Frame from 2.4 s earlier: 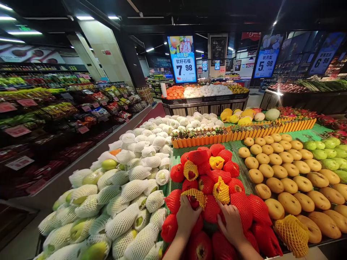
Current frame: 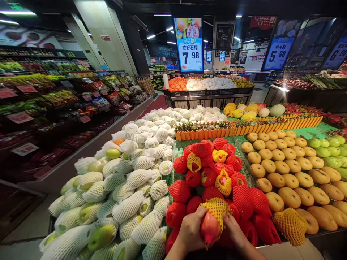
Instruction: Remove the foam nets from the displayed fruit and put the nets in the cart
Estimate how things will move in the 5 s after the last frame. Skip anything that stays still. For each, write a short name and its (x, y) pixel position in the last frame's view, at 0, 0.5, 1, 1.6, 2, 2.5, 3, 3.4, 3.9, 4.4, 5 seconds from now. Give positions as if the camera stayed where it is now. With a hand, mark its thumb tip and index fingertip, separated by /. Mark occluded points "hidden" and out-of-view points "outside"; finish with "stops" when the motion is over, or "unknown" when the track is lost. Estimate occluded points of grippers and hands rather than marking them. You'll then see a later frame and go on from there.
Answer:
red pomegranate: (210, 226) (210, 222) (212, 223) (213, 219) (203, 206) (199, 190) (199, 190) (199, 191) (211, 212) (225, 230) (225, 220)
yellow foam net: (216, 209) (213, 202) (212, 199) (213, 197) (219, 203) (257, 202) (252, 200) (249, 198) (235, 206) (230, 207) (233, 211)
left hand: (212, 236)/(207, 210) (210, 228)/(207, 209) (213, 231)/(208, 207) (207, 230)/(210, 205) (210, 218)/(200, 195) (202, 198)/(196, 181) (201, 197)/(196, 181) (201, 197)/(195, 182) (214, 223)/(205, 195) (225, 256)/(224, 214) (215, 220)/(221, 202)

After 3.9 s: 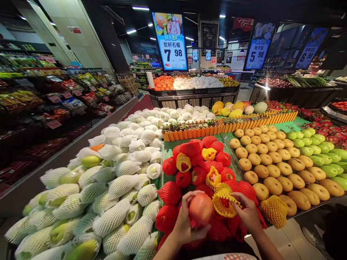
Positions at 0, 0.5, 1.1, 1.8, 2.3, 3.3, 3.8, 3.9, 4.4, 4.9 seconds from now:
red pomegranate: (201, 209) (215, 225) (215, 216) (214, 208) (213, 211) (214, 208) (203, 213) (203, 214) (202, 215) (193, 210)
yellow foam net: (224, 201) (219, 202) (223, 205) (214, 195) (212, 199) (214, 197) (207, 198) (204, 195) (209, 200) (198, 194)
left hand: (204, 219)/(194, 194) (216, 249)/(214, 210) (207, 217)/(212, 198) (201, 215)/(207, 198) (199, 203)/(202, 204) (211, 222)/(209, 199) (206, 217)/(201, 200) (204, 218)/(202, 204) (203, 213)/(202, 207) (197, 208)/(193, 201)
right hand: (232, 199)/(230, 197) (221, 210)/(218, 212) (215, 224)/(209, 223) (214, 225)/(218, 195) (216, 225)/(216, 198) (217, 213)/(221, 198) (215, 212)/(216, 199) (217, 206)/(219, 195) (219, 222)/(214, 219) (212, 224)/(212, 219)

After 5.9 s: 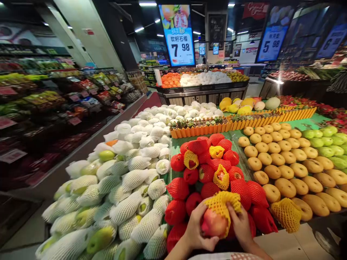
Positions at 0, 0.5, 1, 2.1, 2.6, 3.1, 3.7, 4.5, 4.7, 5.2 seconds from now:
red pomegranate: (215, 222) (197, 185) stops
yellow foam net: (224, 206) (253, 195) (243, 198) outside outside outside outside outside stops
left hand: (215, 240)/(212, 205) (203, 188)/(196, 179) (202, 188)/(196, 178) outside unknown

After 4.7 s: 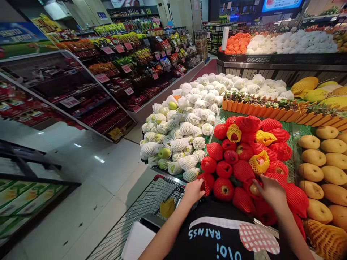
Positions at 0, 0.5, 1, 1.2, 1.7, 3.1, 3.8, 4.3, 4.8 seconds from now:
yellowish pomegranate: (205, 183) (207, 183) (201, 186) (214, 191) (234, 187) (226, 189) (213, 199) (205, 188) (198, 180)
red foam net: (205, 183) (207, 183) (202, 186) (215, 191) (238, 187) (228, 180) (221, 194) (233, 180) (286, 181)
left hand: (203, 191)/(202, 186) (202, 188)/(204, 176) (200, 191)/(200, 181) (214, 200)/(211, 182) (230, 201)/(233, 181) (230, 199)/(224, 181) (218, 210)/(210, 185) unknown
right hand: (255, 180)/(259, 180) (254, 182)/(255, 179) (254, 185)/(250, 180) (233, 200)/(224, 178) (248, 190)/(228, 177) (235, 184)/(230, 175) (229, 193)/(230, 190) (245, 179)/(246, 180) (303, 182)/(311, 184)

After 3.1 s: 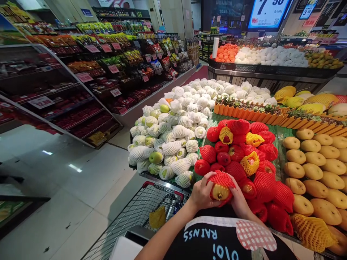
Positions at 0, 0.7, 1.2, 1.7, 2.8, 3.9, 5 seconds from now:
yellowish pomegranate: (220, 190) (208, 201) (199, 191) (193, 182) (199, 183) stops
red foam net: (222, 181) (216, 195) (227, 180) (274, 178) (258, 176) (141, 204) (158, 195)
left hand: (225, 199)/(218, 182) (213, 212)/(204, 187) unknown
right hand: (229, 184)/(223, 176) (223, 194)/(224, 191) (238, 179)/(239, 180) (289, 179)/(295, 180) (272, 179)/(277, 180) (223, 194)/(216, 192) (220, 201)/(219, 183)

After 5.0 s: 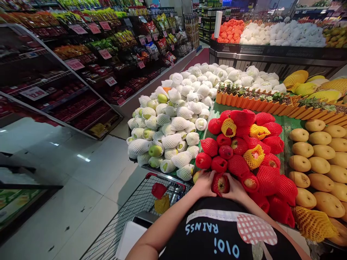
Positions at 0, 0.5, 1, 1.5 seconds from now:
yellowish pomegranate: (221, 184) (221, 182) (221, 177) (225, 176)
red foam net: (220, 184) (218, 181) (218, 177) (221, 175)
left hand: (216, 198)/(217, 175) (219, 192)/(215, 171) (224, 192)/(216, 166) (223, 187)/(218, 164)
right hand: (221, 194)/(221, 177) (223, 189)/(226, 174) (225, 185)/(226, 170) (221, 189)/(230, 166)

